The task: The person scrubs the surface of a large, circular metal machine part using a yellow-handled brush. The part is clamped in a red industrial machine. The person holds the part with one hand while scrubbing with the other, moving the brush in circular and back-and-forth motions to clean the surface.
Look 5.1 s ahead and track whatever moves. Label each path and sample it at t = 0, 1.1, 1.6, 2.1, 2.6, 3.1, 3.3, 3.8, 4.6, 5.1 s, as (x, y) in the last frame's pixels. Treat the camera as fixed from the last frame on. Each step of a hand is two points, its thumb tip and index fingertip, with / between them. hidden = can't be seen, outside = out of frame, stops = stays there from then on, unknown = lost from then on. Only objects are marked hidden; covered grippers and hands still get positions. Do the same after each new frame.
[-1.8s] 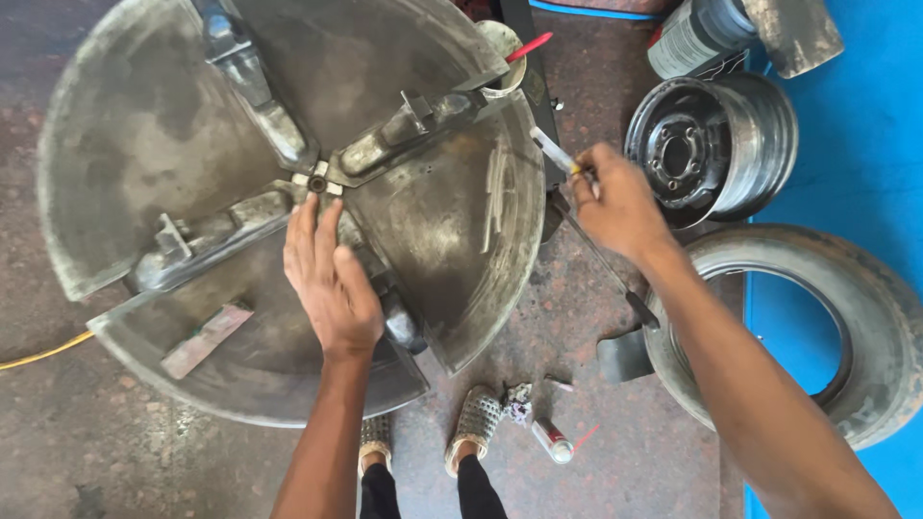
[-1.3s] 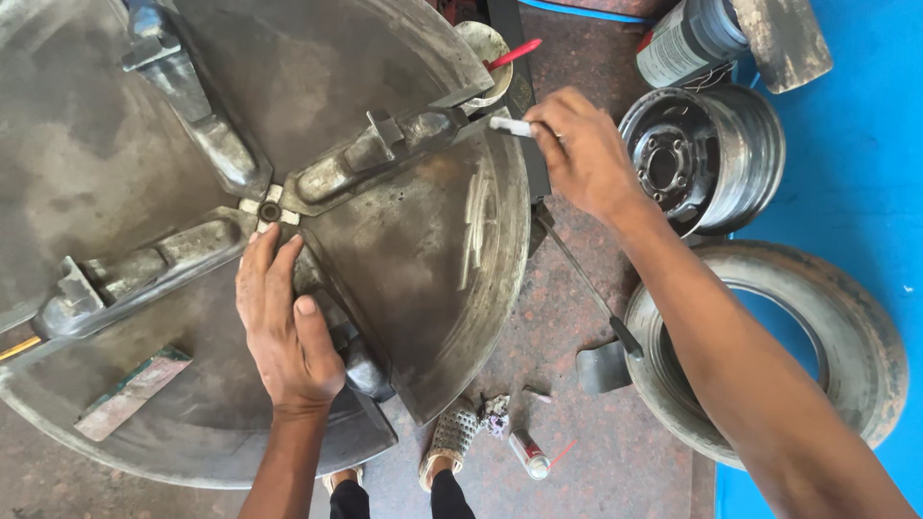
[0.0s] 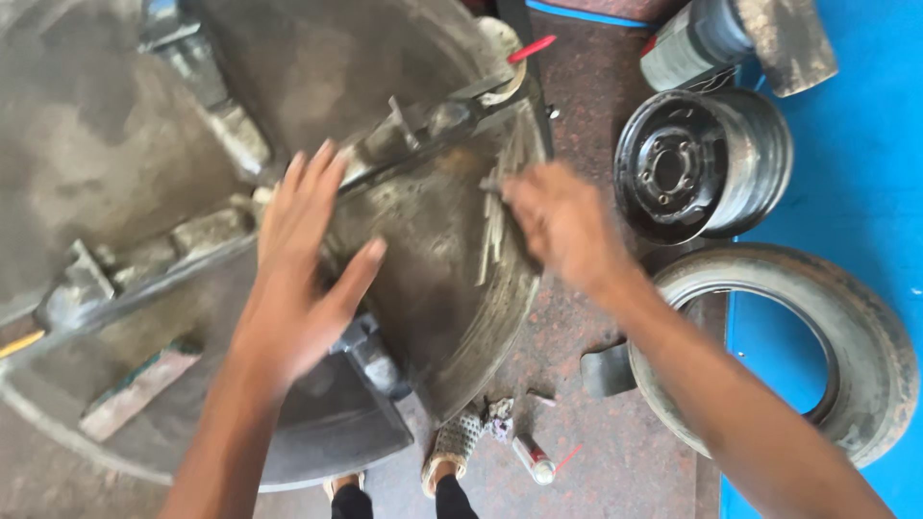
yellow-handled scraping tool: (508, 192) (490, 182) (509, 160) (536, 140) (515, 142) (538, 138) (537, 124) (541, 223) (533, 161) (545, 214)
left hand: (370, 256)/(335, 167) (346, 219)/(348, 143) (347, 219)/(347, 144) (343, 222)/(344, 143) (353, 220)/(352, 143) (348, 226)/(347, 149) (347, 225)/(347, 150) stops
right hand: (511, 199)/(510, 206) (497, 197)/(491, 182) (509, 159)/(509, 144) (530, 130)/(533, 119) (515, 143)/(518, 126) (532, 129)/(532, 116) (544, 125)/(534, 110) (554, 236)/(535, 216) (538, 168)/(531, 152) (564, 223)/(545, 205)

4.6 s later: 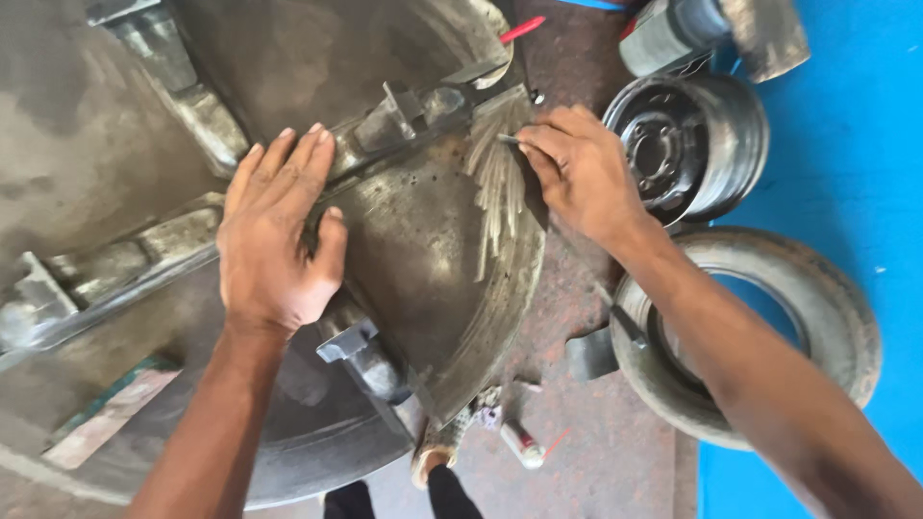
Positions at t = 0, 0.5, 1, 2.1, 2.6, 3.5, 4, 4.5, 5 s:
yellow-handled scraping tool: (521, 144) (536, 200) (534, 112) (499, 147) (476, 206) (507, 154) (487, 190) (460, 227) (463, 295)
left hand: (329, 215)/(326, 135) (326, 215)/(318, 133) (329, 218)/(326, 138) (323, 226)/(320, 147) (325, 223)/(323, 141) (312, 208)/(303, 129) (318, 205)/(306, 132) (321, 214)/(310, 138) (322, 213)/(312, 140)
right hand: (526, 151)/(519, 135) (556, 208)/(536, 191) (550, 139)/(538, 132) (508, 150)/(499, 133) (505, 197)/(488, 176) (503, 188)/(489, 178) (490, 212)/(474, 203) (477, 218)/(468, 216) (488, 294)/(460, 271)

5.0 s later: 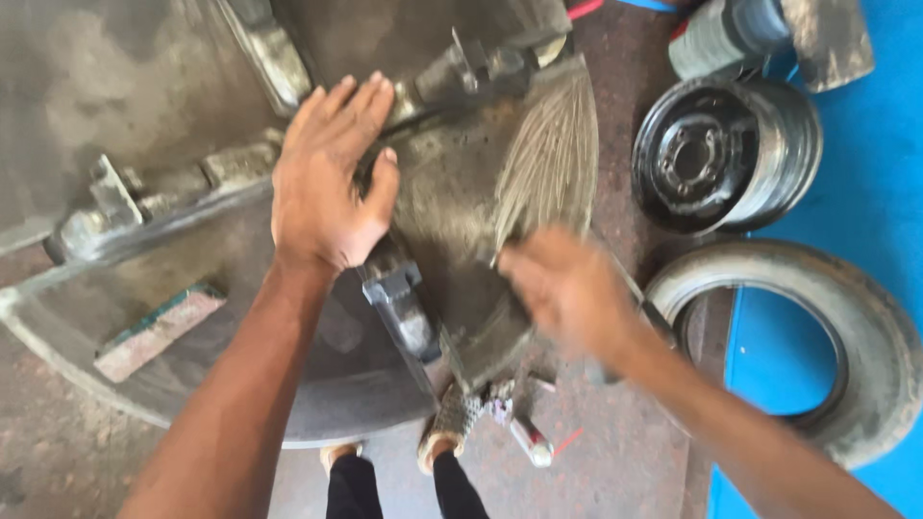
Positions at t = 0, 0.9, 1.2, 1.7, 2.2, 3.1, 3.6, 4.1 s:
yellow-handled scraping tool: (503, 261) (543, 203) (565, 187) (572, 248) (594, 174) (596, 125) (528, 177) (570, 106)
right hand: (528, 263)/(504, 236) (545, 252)/(533, 239) (573, 228)/(555, 204) (572, 252)/(551, 239) (603, 198)/(589, 179) (600, 152)/(588, 134) (555, 165)/(572, 172) (575, 105)/(573, 78)

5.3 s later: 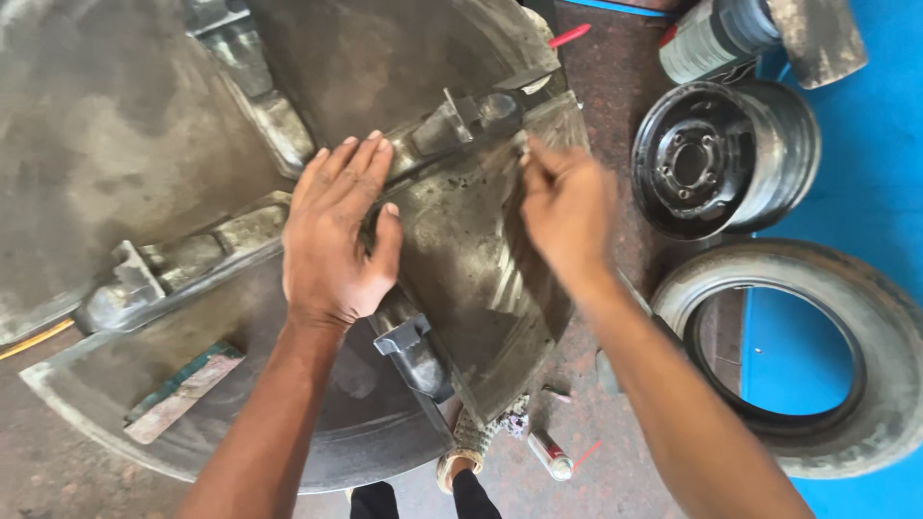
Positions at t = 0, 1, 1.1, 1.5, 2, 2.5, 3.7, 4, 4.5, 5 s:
yellow-handled scraping tool: (526, 153) (521, 175) (520, 178) (508, 160) (492, 175) (451, 228) (483, 173) (437, 191) (440, 216) (471, 241)
left hand: (386, 211)/(385, 142) (386, 211)/(381, 145) (387, 219)/(384, 153) (378, 215)/(375, 149) (388, 222)/(382, 156) (374, 202)/(377, 147) (366, 193)/(363, 137) (364, 193)/(364, 138) (358, 191)/(349, 134) (367, 194)/(361, 147)
right hand: (519, 167)/(513, 141) (525, 211)/(511, 184) (525, 183)/(505, 158) (515, 205)/(503, 195) (495, 188)/(476, 170) (469, 224)/(447, 217) (481, 203)/(471, 197) (439, 199)/(418, 187) (450, 221)/(437, 215) (473, 261)/(473, 257)

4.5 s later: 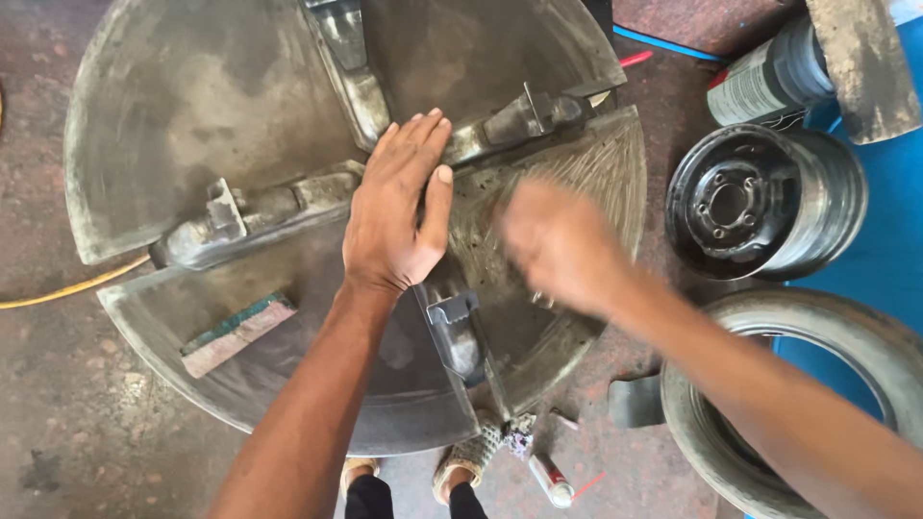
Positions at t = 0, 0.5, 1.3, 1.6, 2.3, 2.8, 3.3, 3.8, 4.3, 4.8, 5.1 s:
yellow-handled scraping tool: (506, 211) (530, 238) (566, 259) (575, 273) (565, 353) (582, 339) (578, 341) (536, 291) (487, 270) (509, 345) (518, 359)
right hand: (514, 217)/(504, 209) (529, 257)/(529, 254) (561, 299)/(552, 297) (574, 311)/(561, 298) (583, 353)/(573, 330) (599, 348)/(589, 316) (585, 352)/(576, 327) (539, 309)/(528, 288) (504, 288)/(491, 280) (523, 358)/(493, 348) (535, 367)/(498, 359)

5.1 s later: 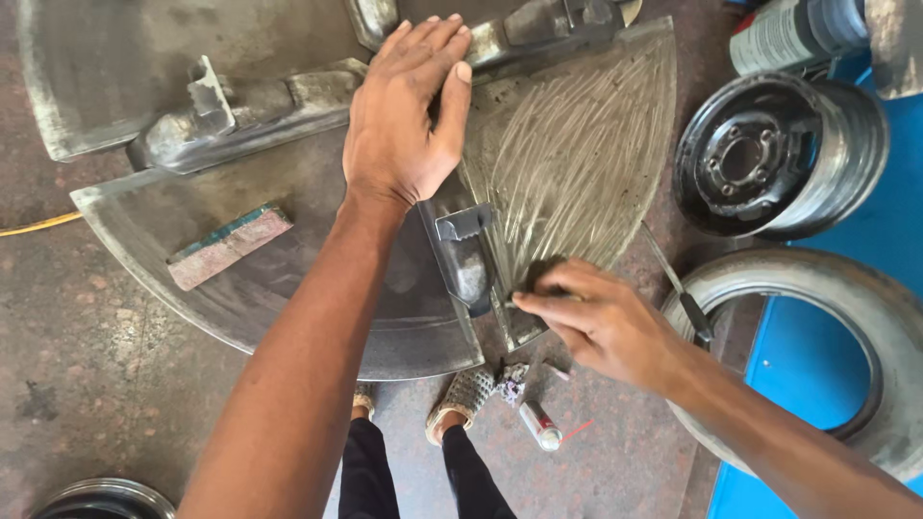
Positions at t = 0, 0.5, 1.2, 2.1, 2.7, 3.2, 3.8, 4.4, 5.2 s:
yellow-handled scraping tool: (526, 300) (525, 265) (560, 285) (603, 192) (593, 101) (511, 196) (589, 164) (573, 166) (616, 109)
left hand: (456, 71)/(462, 33) (463, 73)/(465, 35) (466, 69)/(472, 32) (470, 85)/(479, 47) (467, 88)/(476, 47) (467, 80)/(475, 36) (464, 82)/outside (454, 73)/outside (437, 82)/outside
right hand: (543, 310)/(505, 297) (546, 293)/(511, 267) (557, 302)/(538, 288) (592, 188)/(588, 168) (599, 89)/(602, 70) (527, 119)/(531, 104) (586, 91)/(594, 72) (575, 86)/(578, 71) (606, 88)/(606, 64)

